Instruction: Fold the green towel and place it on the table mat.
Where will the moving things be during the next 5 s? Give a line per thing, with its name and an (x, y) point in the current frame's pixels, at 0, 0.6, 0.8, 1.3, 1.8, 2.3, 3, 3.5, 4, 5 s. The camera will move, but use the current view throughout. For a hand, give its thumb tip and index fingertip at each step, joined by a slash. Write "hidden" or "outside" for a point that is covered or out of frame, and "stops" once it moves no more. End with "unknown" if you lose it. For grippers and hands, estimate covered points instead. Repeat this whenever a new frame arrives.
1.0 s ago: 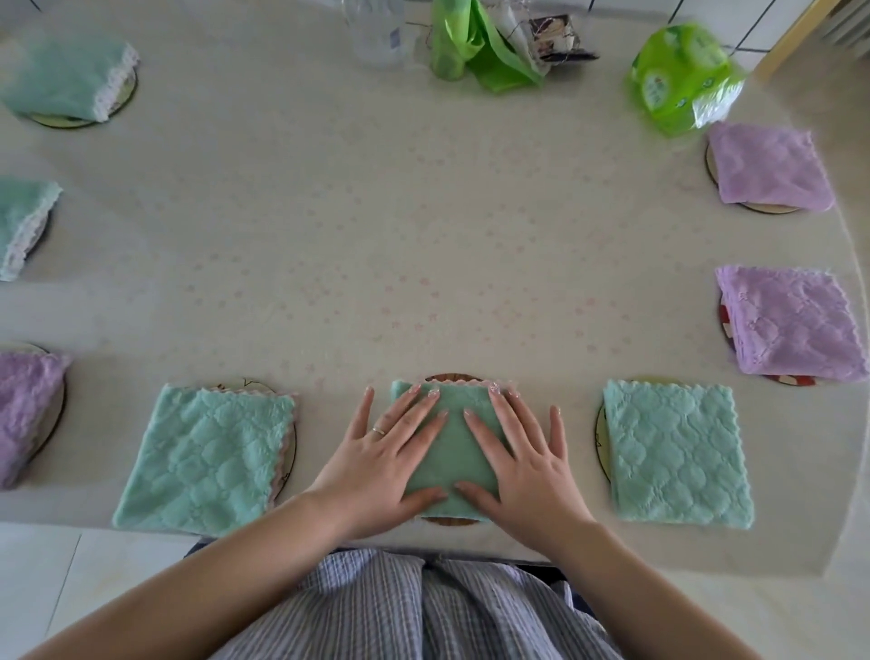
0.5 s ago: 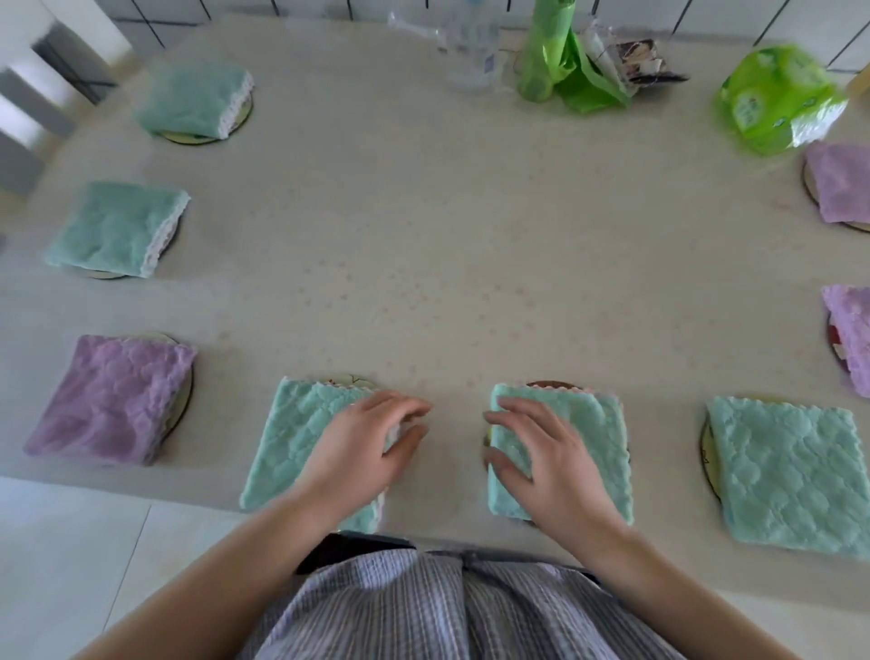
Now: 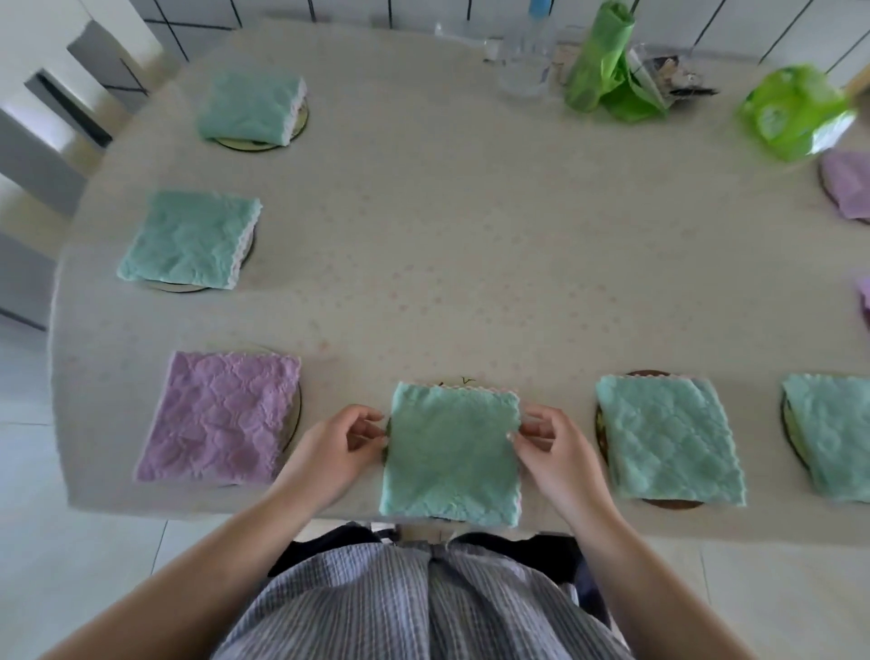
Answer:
purple quilted towel: (220, 416) (220, 416) (220, 416) (220, 416) (220, 416) (245, 418) (233, 406) (234, 412) (253, 406) (253, 406)
green quilted towel: (192, 240) (192, 240) (192, 240) (192, 240) (192, 240) (192, 240) (192, 240) (192, 240) (192, 240) (225, 255)
left hand: (389, 437)/(388, 418) (398, 440)/(408, 441) (403, 437)/(418, 429) (423, 450)/(421, 423) (399, 455)/(405, 407) (153, 407)/(159, 388) (170, 392)/(170, 387) (171, 400)/(174, 390) (197, 435)/(214, 377) (169, 199)/(174, 196)
right hand: (508, 431)/(521, 407) (507, 437)/(508, 434) (510, 424)/(495, 404) (488, 446)/(484, 399) (456, 443)/(460, 400) (268, 409)/(277, 386) (269, 401)/(258, 397) (273, 404)/(271, 375) (230, 430)/(261, 367) (224, 279)/(226, 264)

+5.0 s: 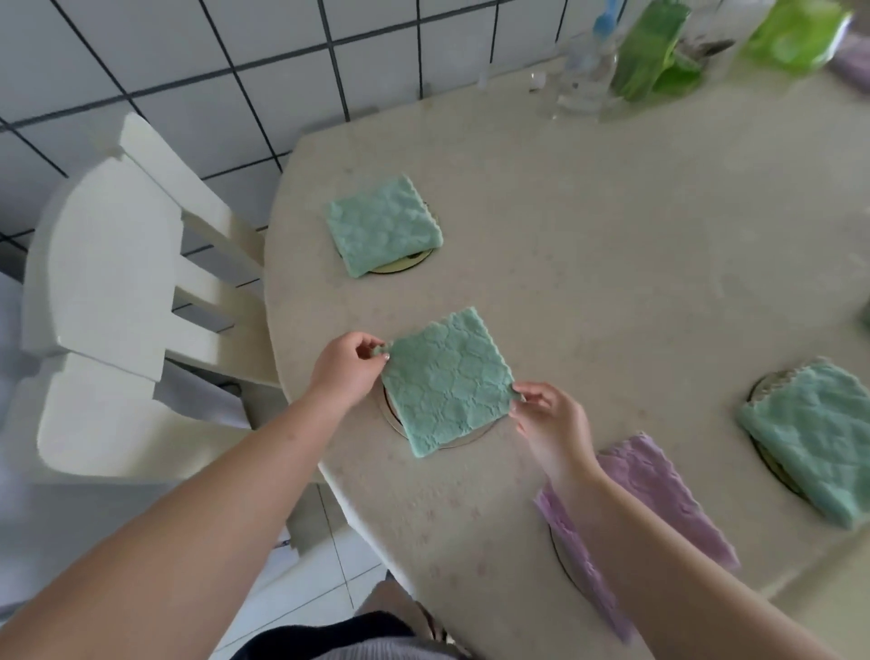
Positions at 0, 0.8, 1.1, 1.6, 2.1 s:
green quilted towel: (447, 380) (455, 402) stops
left hand: (386, 353)/(384, 347) (427, 391)/(439, 361) (355, 250)/(358, 238) (346, 231)/(343, 205) (377, 238)/(362, 209)
right hand: (511, 402)/(505, 386) (444, 422)/(472, 384) (444, 273)/(449, 261) (418, 213)/(414, 196) (385, 221)/(389, 190)

